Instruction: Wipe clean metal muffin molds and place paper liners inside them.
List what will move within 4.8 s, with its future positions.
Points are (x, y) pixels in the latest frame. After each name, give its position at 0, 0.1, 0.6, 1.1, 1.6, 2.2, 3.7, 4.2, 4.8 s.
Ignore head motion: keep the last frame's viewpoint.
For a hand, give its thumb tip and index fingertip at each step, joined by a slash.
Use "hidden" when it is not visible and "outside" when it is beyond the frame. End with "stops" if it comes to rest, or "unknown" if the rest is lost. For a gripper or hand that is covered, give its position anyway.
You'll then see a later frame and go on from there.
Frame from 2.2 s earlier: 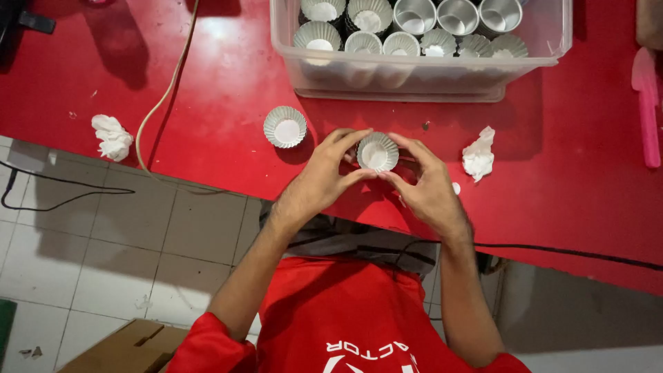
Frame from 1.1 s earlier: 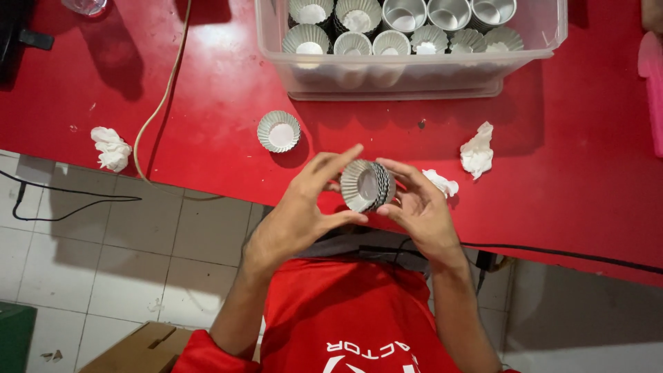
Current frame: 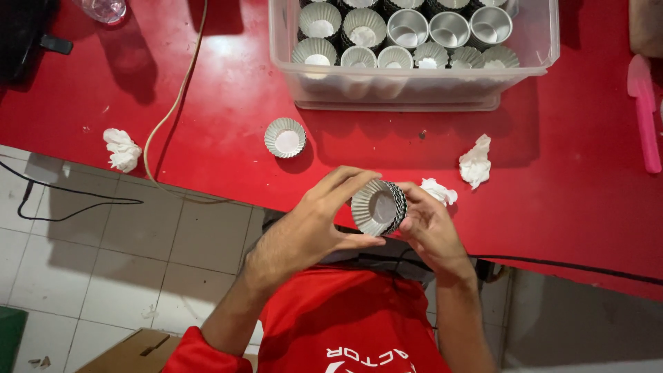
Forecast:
stack of fluted metal molds: (378, 207) (376, 206) (385, 184) (393, 176) (351, 145) (333, 121) (323, 117) (320, 117) (325, 119)
fluted metal muffin mold: hidden hidden hidden hidden hidden hidden outside (310, 6) (311, 7)
left hand: (377, 242)/(380, 175) (377, 240)/(380, 170) (376, 213)/(387, 140) (395, 212)/(391, 139) (360, 182)/(340, 113) (345, 161)/(323, 88) (334, 150)/(314, 89) (331, 151)/(312, 90) (336, 153)/(317, 90)
right hand: (396, 221)/(384, 180) (398, 216)/(383, 179) (388, 187)/(382, 162) (398, 178)/(396, 152) (473, 214)/(486, 121) (389, 130)/(365, 109) (350, 16)/(345, 9) (343, 27)/(345, 23) (335, 40)/(322, 40)

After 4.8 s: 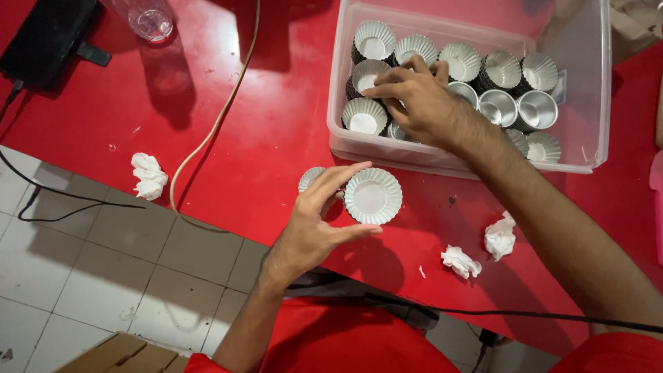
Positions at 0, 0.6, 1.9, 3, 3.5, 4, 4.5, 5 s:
stack of fluted metal molds: (373, 197) (372, 198) (379, 184) (382, 152) (381, 155) (388, 143) (424, 34) (402, 5)
fluted metal muffin mold: hidden hidden hidden (414, 33) (378, 41) (377, 43) hidden hidden
left hand: (378, 232)/(370, 166) (378, 234)/(370, 167) (386, 221)/(376, 150) (395, 192)/(377, 122) (393, 191)/(376, 124) (400, 183)/(383, 109) (434, 73)/outside (421, 37)/outside
right hand: (383, 102)/(369, 98) (375, 112)/(395, 107) (442, 125)/(433, 98) (430, 54)/(434, 47) (392, 55)/(395, 51) (405, 37)/(404, 36) (457, 58)/(448, 24) (405, 53)/(407, 59)

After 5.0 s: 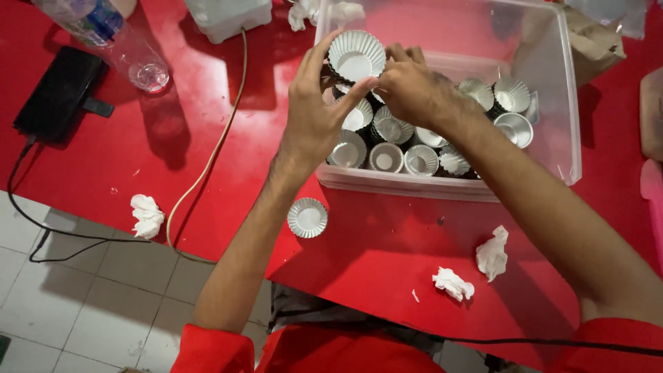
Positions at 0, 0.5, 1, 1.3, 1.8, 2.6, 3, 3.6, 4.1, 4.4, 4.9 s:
stack of fluted metal molds: (355, 58) (356, 60) (357, 67) (357, 65) (344, 56) (345, 55) (345, 56) (367, 57) (384, 66) (376, 67) (370, 60)
fluted metal muffin mold: hidden hidden hidden hidden (398, 21) (384, 87) (383, 88) (394, 94) (394, 94) (394, 94) hidden
fluted metal muffin mold: hidden hidden hidden hidden hidden hidden hidden hidden hidden (414, 39) (393, 78)
left hand: (376, 85)/(340, 33) (377, 86)/(341, 34) (382, 92)/(343, 38) (382, 90)/(344, 39) (370, 71)/(326, 31) (368, 71)/(326, 33) (367, 73)/(326, 33) (386, 80)/(361, 37) (402, 90)/(376, 46) (397, 84)/(365, 41) (390, 73)/(356, 34)
right hand: (378, 91)/(381, 95) (384, 86)/(371, 73) (388, 79)/(381, 77) (383, 83)/(383, 84) (424, 31)/(424, 30) (369, 86)/(369, 83) (371, 88)/(366, 85) (410, 64)/(403, 47) (407, 88)/(404, 87) (434, 57)/(431, 52) (407, 94)/(404, 93)

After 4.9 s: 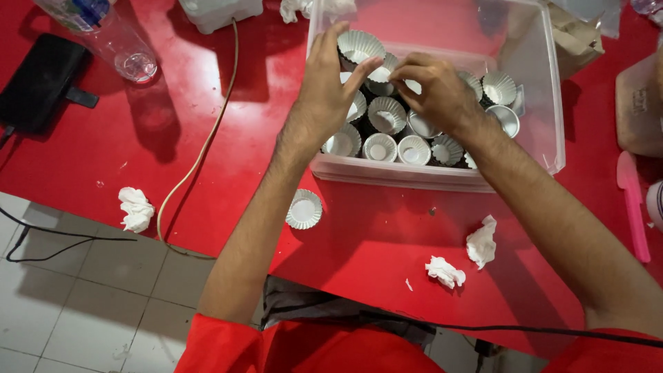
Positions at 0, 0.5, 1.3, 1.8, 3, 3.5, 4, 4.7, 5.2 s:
fluted metal muffin mold: (382, 69) (382, 75) (381, 79) (388, 78) (386, 76) (386, 77) (400, 45) (422, 80) (385, 78)
right hand: (396, 85)/(394, 84) (396, 96)/(394, 93) (387, 101)/(383, 92) (380, 84)/(388, 68) (366, 96)/(388, 72) (365, 98)/(389, 77) (391, 61)/(398, 31) (419, 100)/(418, 62) (392, 95)/(389, 66)

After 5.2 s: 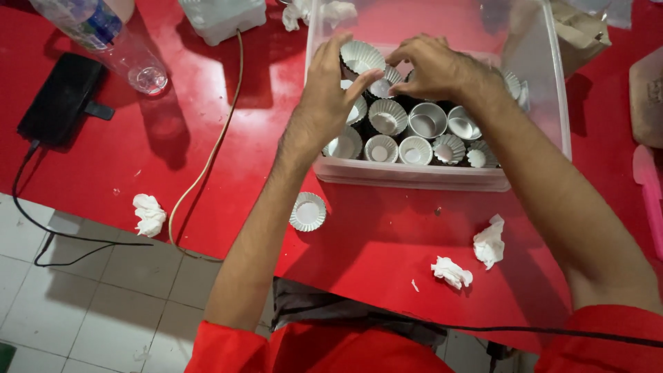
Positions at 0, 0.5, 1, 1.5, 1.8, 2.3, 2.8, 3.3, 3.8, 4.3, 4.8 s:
fluted metal muffin mold: (387, 81) (402, 66) (426, 82) (426, 63) (390, 76) (449, 36) (501, 65) (501, 78) (498, 80) (496, 78) (505, 55)
right hand: (395, 97)/(391, 69) (395, 81)/(393, 56) (425, 108)/(418, 65) (422, 88)/(424, 39) (383, 101)/(382, 57) (421, 89)/(423, 46) (484, 99)/(491, 59) (501, 101)/(496, 59) (504, 98)/(494, 72) (499, 97)/(490, 62) (494, 75)/(493, 31)

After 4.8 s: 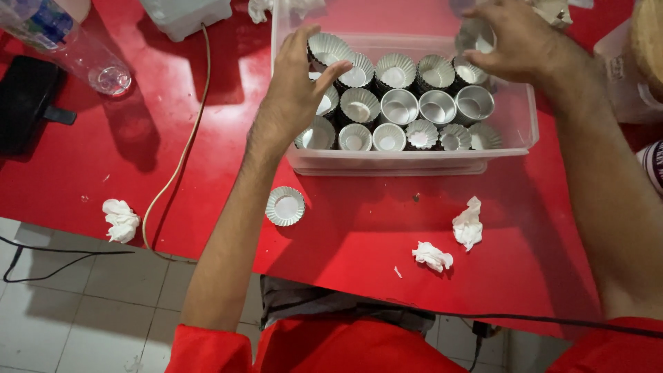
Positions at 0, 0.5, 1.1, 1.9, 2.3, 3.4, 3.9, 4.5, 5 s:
stack of fluted metal molds: (329, 51) (329, 49) (329, 45) (314, 95) (324, 184) (352, 231) (352, 230) (354, 231) (402, 249)
fluted metal muffin mold: (476, 38) (387, 66) (393, 53) (631, 249) (520, 204) (358, 101) (358, 103) (356, 115) (356, 115)
left hand: (350, 67)/(318, 28) (350, 63)/(316, 27) (350, 58)/(315, 23) (326, 116)/(309, 68) (337, 218)/(312, 157) (372, 256)/(339, 210) (370, 253)/(338, 209) (370, 255)/(340, 212) (412, 283)/(394, 222)
right hand: (467, 60)/(463, 15) (391, 80)/(367, 55) (396, 74)/(374, 39) (648, 270)/(640, 222) (512, 229)/(536, 184) (364, 116)/(368, 120) (363, 110)/(369, 116) (438, 82)/(425, 66) (404, 281)/(419, 214)

